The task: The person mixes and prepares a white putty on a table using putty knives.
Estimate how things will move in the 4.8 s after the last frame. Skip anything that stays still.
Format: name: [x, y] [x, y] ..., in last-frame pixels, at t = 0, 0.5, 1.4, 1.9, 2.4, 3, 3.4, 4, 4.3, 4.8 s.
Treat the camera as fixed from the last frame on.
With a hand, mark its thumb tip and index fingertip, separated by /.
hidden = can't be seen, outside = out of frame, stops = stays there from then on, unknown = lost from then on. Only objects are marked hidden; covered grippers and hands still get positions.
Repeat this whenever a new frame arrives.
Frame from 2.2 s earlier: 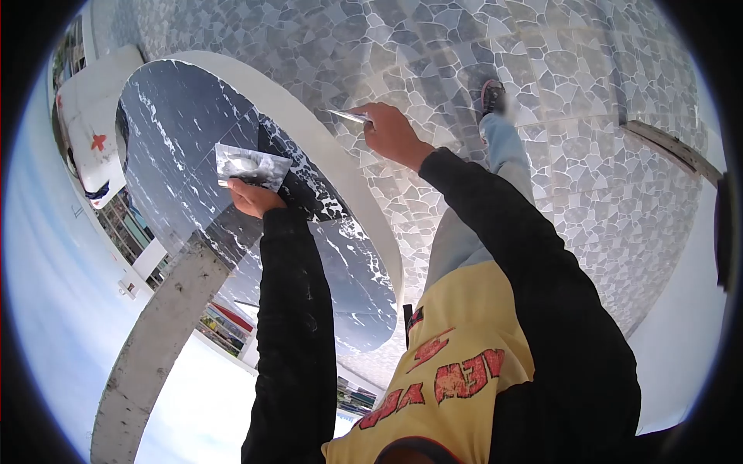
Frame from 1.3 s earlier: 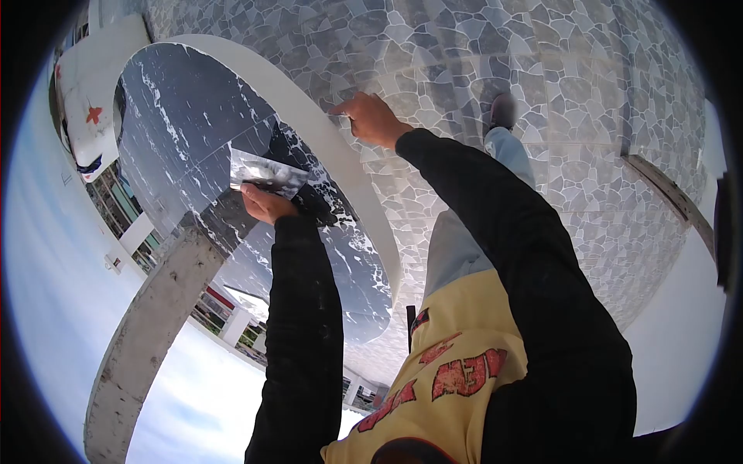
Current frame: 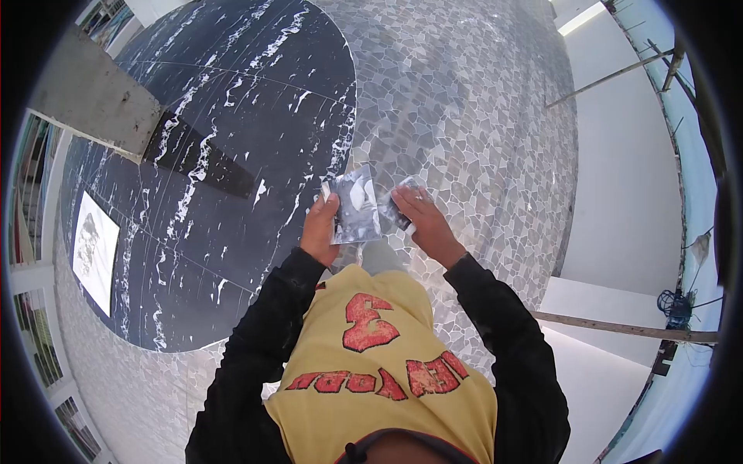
wide steel putty knife: [353, 205] [287, 216] [307, 237] [307, 243] [293, 254] [312, 281] [325, 300] [447, 393] [465, 409] [459, 400]
wide steel putty knife: [405, 203] [379, 104] [360, 109] [354, 132] [342, 187] [353, 290] [454, 306] [460, 376] [469, 389] [482, 408]
left hand: [334, 195]/[345, 189] [265, 219]/[272, 204] [285, 246]/[288, 231] [287, 253]/[290, 238] [271, 262]/[278, 247] [289, 272]/[301, 271] [296, 297]/[310, 277] [435, 396]/[445, 383] [450, 415]/[460, 396] [442, 415]/[451, 397]
right hand: [418, 222]/[395, 197] [382, 111]/[381, 114] [367, 110]/[364, 105] [361, 137]/[357, 132] [352, 196]/[346, 187] [370, 304]/[351, 284] [456, 317]/[451, 318] [457, 377]/[463, 367] [468, 375]/[475, 366] [473, 413]/[495, 415]

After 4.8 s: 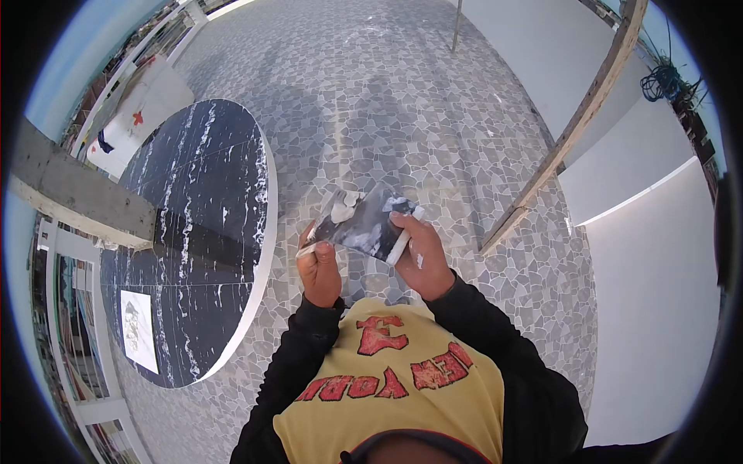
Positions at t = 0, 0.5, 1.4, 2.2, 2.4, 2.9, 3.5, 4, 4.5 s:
wide steel putty knife: [332, 220] [321, 242] [232, 361] [158, 440] [133, 420] [132, 415] [113, 404] [107, 388] [103, 368]
wide steel putty knife: [376, 225] [387, 210] [321, 298] [157, 432] [130, 408] [122, 338] [132, 338] [127, 333] [131, 339]
left hand: [319, 241]/[322, 222] [313, 258]/[318, 243] [222, 373]/[223, 358] [159, 446]/[157, 440] [133, 427]/[133, 422] [130, 421]/[132, 418] [109, 407]/[111, 402] [105, 391]/[105, 387] [99, 368]/[101, 364]
right hand: [393, 249]/[392, 221] [404, 205]/[393, 192] [321, 295]/[322, 292] [160, 426]/[154, 431] [135, 405]/[128, 409] [125, 340]/[123, 336] [133, 339]/[133, 337] stops

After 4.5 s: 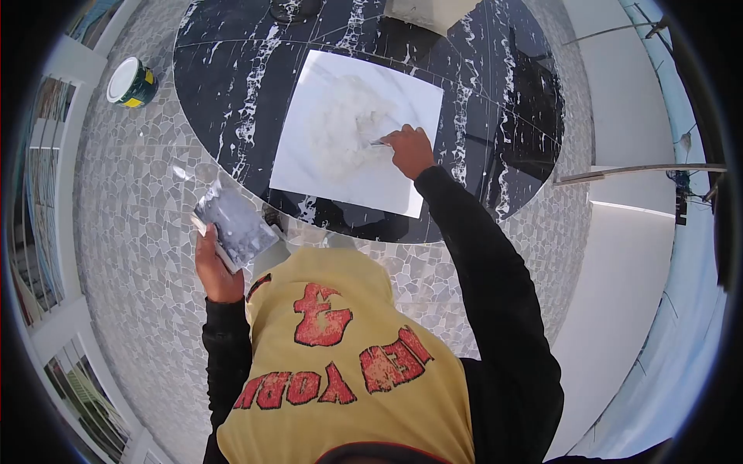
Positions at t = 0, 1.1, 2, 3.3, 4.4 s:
wide steel putty knife: [236, 226] [258, 177] [362, 144] [291, 191] [364, 157]
wide steel putty knife: [382, 143] [377, 162] [424, 141] [405, 170] [400, 143]
left hand: [213, 231]/[221, 216] [250, 191]/[251, 168] [347, 146]/[354, 122] [260, 186]/[279, 171] [341, 136]/[369, 130]
right hand: [395, 148]/[383, 142] [380, 159]/[381, 159] [445, 159]/[423, 142] [408, 166]/[410, 159] [422, 164]/[400, 142]

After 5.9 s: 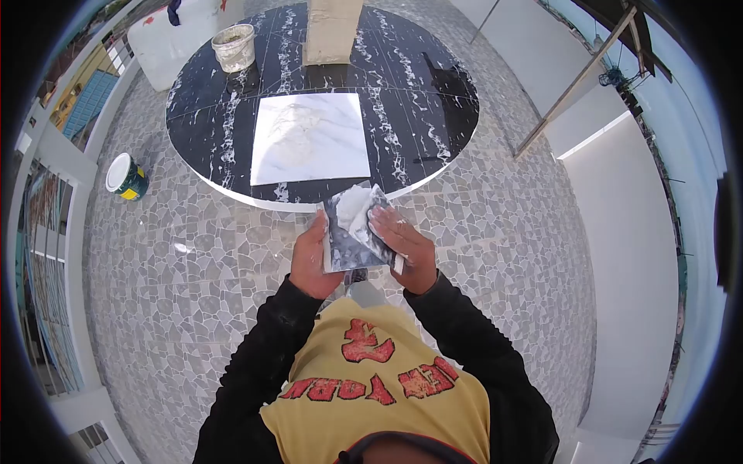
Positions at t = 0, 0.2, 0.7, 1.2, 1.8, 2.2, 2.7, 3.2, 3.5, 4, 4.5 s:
wide steel putty knife: [348, 232] [386, 247] [535, 273] [588, 252] [613, 211] [595, 187] [619, 172] [596, 140] [587, 111] [567, 91] [572, 80]
wide steel putty knife: [376, 226] [420, 241] [553, 286] [586, 288] [606, 226] [622, 200] [619, 179] [602, 144] [590, 118] [569, 104] [568, 84]
left hand: [323, 209]/[354, 203] [352, 223]/[384, 218] [535, 247]/[542, 254] [586, 239]/[586, 240] [605, 218]/[617, 212] [595, 188]/[594, 187] [620, 169]/[619, 168] [593, 135]/[592, 135] [583, 104]/[583, 106] [563, 85]/[562, 85] [576, 86]/[570, 78]
right hand: [382, 246]/[373, 219] [419, 260]/[416, 238] [564, 276]/[555, 280] [591, 295]/[587, 289] [610, 225]/[607, 221] [623, 203]/[622, 200] [618, 186]/[620, 175] [602, 150]/[601, 141] [591, 124]/[588, 118] [573, 105]/[571, 104] [571, 86]/[568, 82]

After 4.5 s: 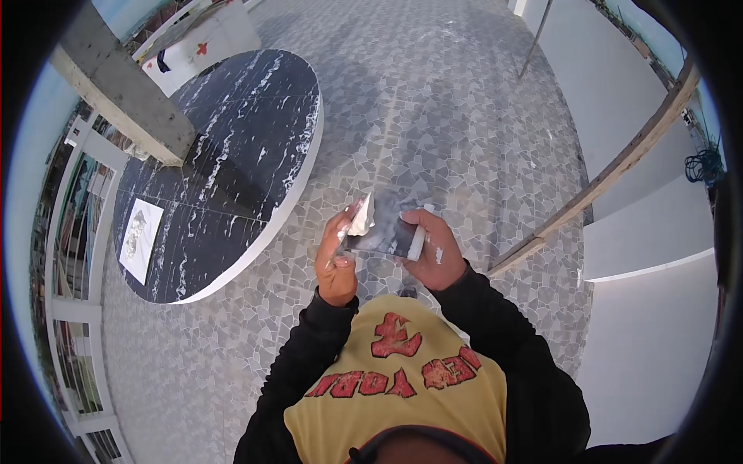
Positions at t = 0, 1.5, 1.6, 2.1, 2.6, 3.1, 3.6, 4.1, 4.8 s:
wide steel putty knife: [356, 224] [402, 183] [402, 184] [366, 177] [309, 124] [273, 131] [280, 144] stops
wide steel putty knife: [389, 226] [441, 169] [425, 171] [419, 154] [338, 105] [350, 109] [333, 105] [326, 102] [324, 122]
left hand: [346, 260]/[342, 219] [372, 176]/[387, 168] [372, 175]/[387, 166] [343, 157]/[363, 155] [295, 106]/[312, 111] [258, 123]/[269, 125] [271, 128]/[273, 137] stops
right hand: [404, 233]/[401, 216] [436, 192]/[423, 166] [433, 187]/[416, 157] [436, 163]/[414, 145] [354, 112]/[331, 107] [352, 108]/[352, 107] [336, 110]/[336, 112] [330, 107]/[328, 104] [326, 130]/[325, 118]

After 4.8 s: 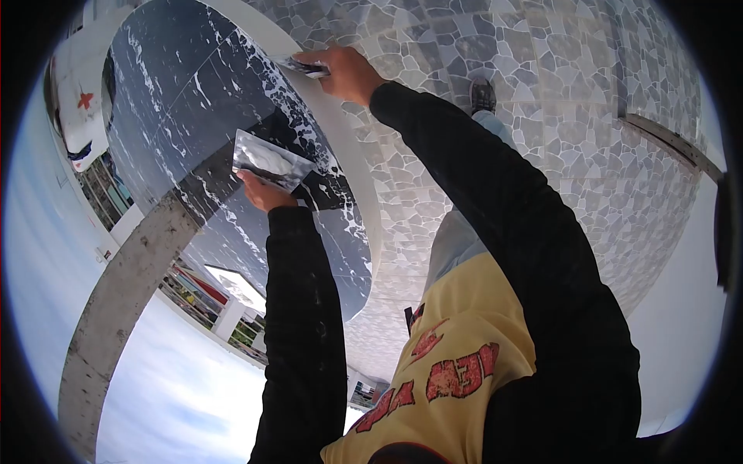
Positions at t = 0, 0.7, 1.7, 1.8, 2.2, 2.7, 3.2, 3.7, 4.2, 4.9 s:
wide steel putty knife: [304, 66] [351, 149] [313, 71] [313, 52] [292, 58] [339, 124] [371, 179] [366, 183] [343, 100] [369, 161]
right hand: [324, 77]/[297, 58] [375, 164]/[350, 139] [330, 78]/[308, 62] [329, 66]/[308, 52] [310, 66]/[288, 51] [360, 134]/[333, 112] [388, 189]/[369, 168] [383, 196]/[364, 171] [356, 114]/[336, 92] [381, 170]/[363, 151]

